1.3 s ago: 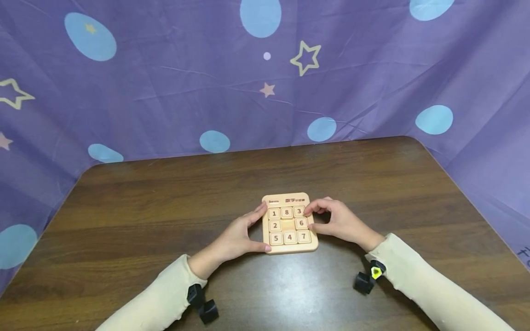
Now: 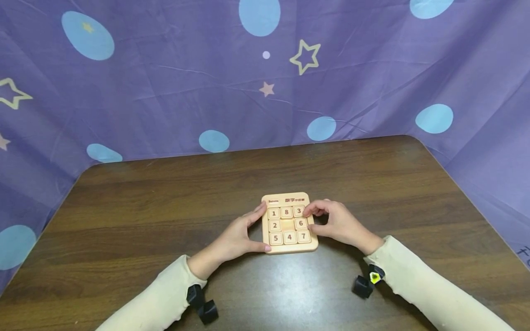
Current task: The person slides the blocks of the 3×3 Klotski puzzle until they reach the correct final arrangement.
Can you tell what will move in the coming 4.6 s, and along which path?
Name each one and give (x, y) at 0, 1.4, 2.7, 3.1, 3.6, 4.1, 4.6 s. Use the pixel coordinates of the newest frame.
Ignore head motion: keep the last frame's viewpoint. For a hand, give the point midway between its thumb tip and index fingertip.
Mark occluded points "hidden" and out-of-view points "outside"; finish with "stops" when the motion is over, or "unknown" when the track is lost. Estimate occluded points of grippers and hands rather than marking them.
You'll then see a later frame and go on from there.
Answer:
wooden tile number 6: (301, 223) (294, 224) (288, 224) stops
wooden tile number 3: (299, 211) (299, 211) (299, 211) (300, 221) stops
right hand: (301, 223) (295, 222) (297, 212) (297, 219) (291, 215) (278, 211) (275, 211)

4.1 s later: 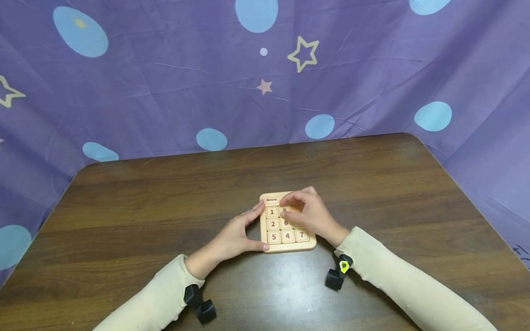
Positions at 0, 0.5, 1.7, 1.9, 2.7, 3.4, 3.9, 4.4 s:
wooden tile number 6: (286, 223) (286, 223) (286, 223) (286, 223) (285, 214) stops
wooden tile number 8: (284, 211) (285, 210) (298, 210) stops
right hand: (276, 210) (273, 210) (284, 216) (283, 220) (282, 213) (274, 218) (264, 224) (263, 225)

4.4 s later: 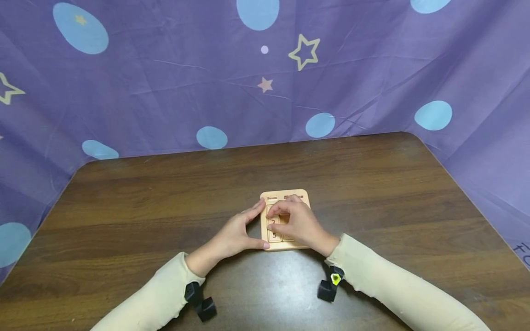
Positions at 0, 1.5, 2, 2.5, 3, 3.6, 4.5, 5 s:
wooden tile number 6: (285, 209) (285, 209) (285, 209) (285, 209) (285, 209) (276, 210) (272, 210) (272, 210)
wooden tile number 2: (273, 222) (287, 221) (287, 221) (287, 221) (287, 221) (287, 221) (287, 221) (285, 214)
wooden tile number 1: (272, 210) (272, 210) (273, 219) stops
right hand: (263, 223) (273, 213) (273, 220) (281, 214) (286, 209) (278, 209) (283, 219) (282, 214)

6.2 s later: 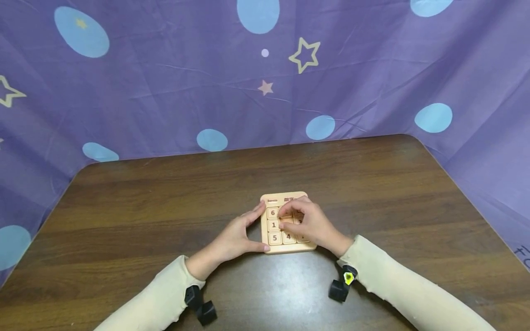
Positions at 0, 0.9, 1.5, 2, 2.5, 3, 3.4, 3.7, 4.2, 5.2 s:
wooden tile number 3: (300, 223) (300, 223) (300, 223) (300, 223) (300, 223) (300, 223) (300, 223) (300, 223) (300, 223) (288, 224)
right hand: (274, 221) (273, 223) (269, 224) (266, 225) (266, 225) (273, 222) (293, 221) (300, 222) (301, 224) (290, 223)

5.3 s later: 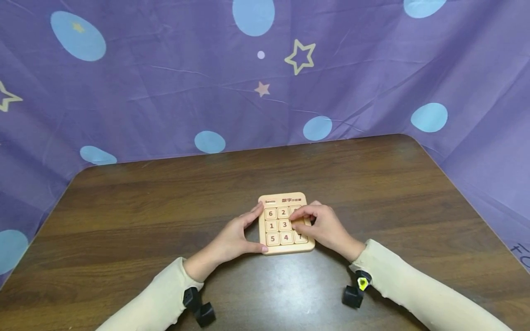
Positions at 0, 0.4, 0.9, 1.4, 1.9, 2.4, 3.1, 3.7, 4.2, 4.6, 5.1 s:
wooden tile number 8: (296, 211) (296, 211) (296, 211) (296, 213) (297, 223) (297, 224) hidden hidden hidden hidden hidden
wooden tile number 2: (283, 212) (283, 212) (283, 212) (283, 212) (283, 212) (283, 212) (283, 212) (286, 212) (294, 212) stops
right hand: (286, 223) (287, 220) (292, 213) (292, 215) (294, 222) (291, 219) (274, 213) (276, 214) (280, 212) (268, 212) (262, 214)

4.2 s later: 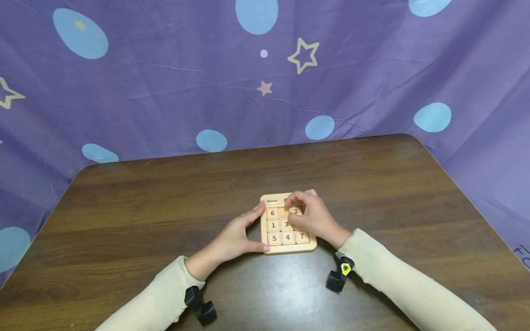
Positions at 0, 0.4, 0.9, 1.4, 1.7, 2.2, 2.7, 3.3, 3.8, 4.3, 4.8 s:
wooden tile number 6: (272, 213) (272, 213) (273, 213) (273, 212) (273, 213) (278, 213) (285, 213) stops
wooden tile number 1: (273, 225) (273, 225) (273, 225) (273, 225) (273, 225) (273, 225) (273, 225) (274, 226) (274, 222) (273, 214) (273, 213)
right hand: (282, 212) (270, 211) (263, 214) (263, 213) (264, 214) (268, 213) (276, 213) (272, 224) (271, 223) (271, 214) (274, 215)

